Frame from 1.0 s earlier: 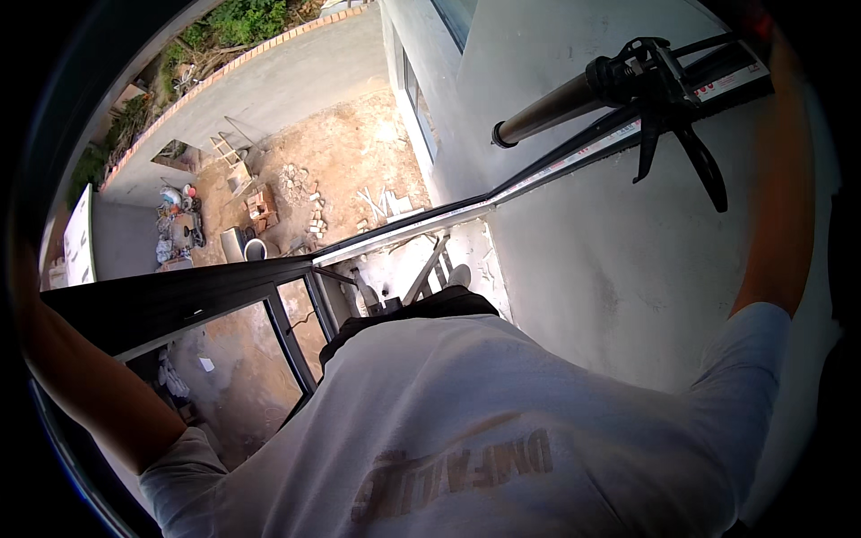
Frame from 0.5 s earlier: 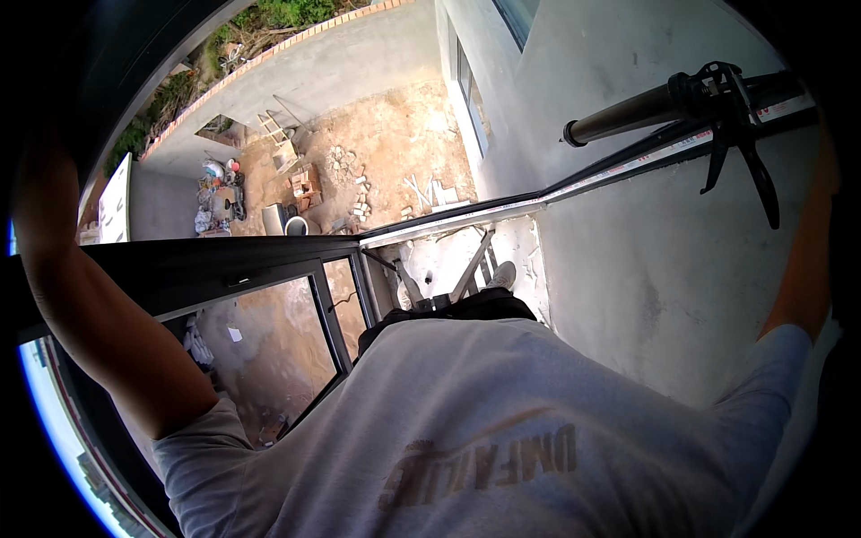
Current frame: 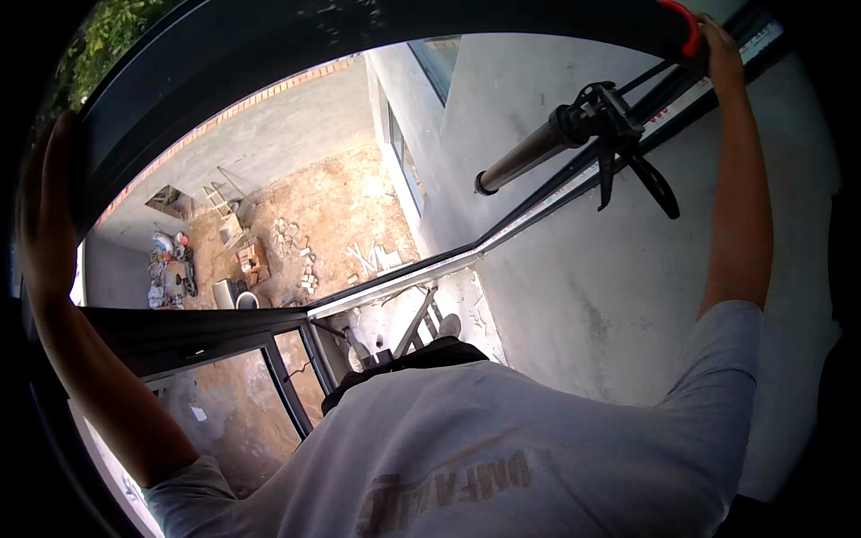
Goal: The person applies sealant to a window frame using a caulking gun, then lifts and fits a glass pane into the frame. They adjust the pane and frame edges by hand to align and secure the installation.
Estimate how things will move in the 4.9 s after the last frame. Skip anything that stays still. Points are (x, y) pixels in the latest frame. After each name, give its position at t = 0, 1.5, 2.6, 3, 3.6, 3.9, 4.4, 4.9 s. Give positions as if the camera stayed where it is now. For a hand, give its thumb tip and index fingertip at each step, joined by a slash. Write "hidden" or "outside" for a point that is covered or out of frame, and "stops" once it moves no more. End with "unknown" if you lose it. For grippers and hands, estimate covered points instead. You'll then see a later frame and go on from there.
left hand: (64, 153)/(74, 95) (103, 100)/(81, 145) (104, 102)/(80, 152) stops
right hand: (696, 22)/(683, 12) (444, 30)/outside (432, 17)/outside (459, 29)/outside (461, 36)/outside (422, 36)/outside (408, 32)/outside (449, 10)/outside

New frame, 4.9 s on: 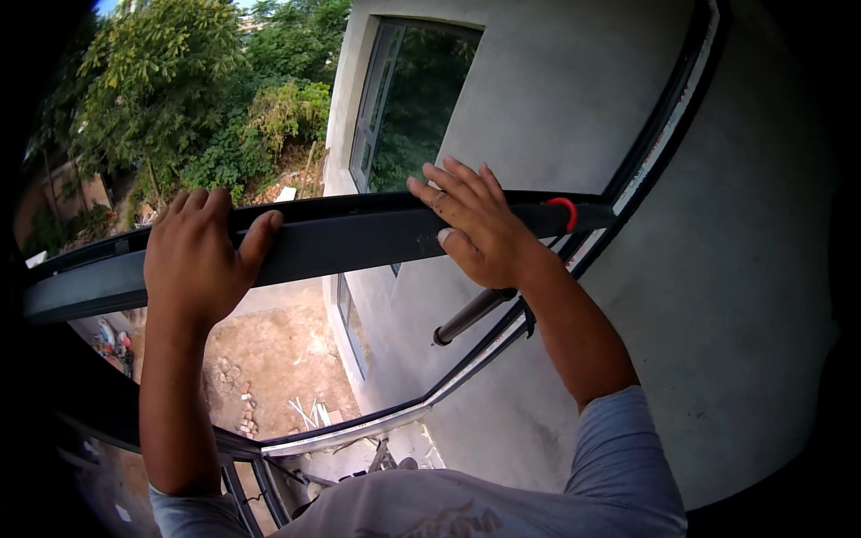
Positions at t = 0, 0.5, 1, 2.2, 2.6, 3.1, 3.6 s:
left hand: (267, 212)/(218, 227) (265, 214)/(218, 228) (268, 216)/(222, 226) (267, 212)/(220, 227) (261, 211)/(219, 225) (277, 212)/(235, 218) (281, 265)/(254, 199)
right hand: (451, 235)/(412, 185) (444, 234)/(407, 186) (431, 238)/(390, 191) (441, 251)/(407, 190) (338, 275)/(368, 192) (300, 307)/(308, 246) (507, 460)/(503, 471)

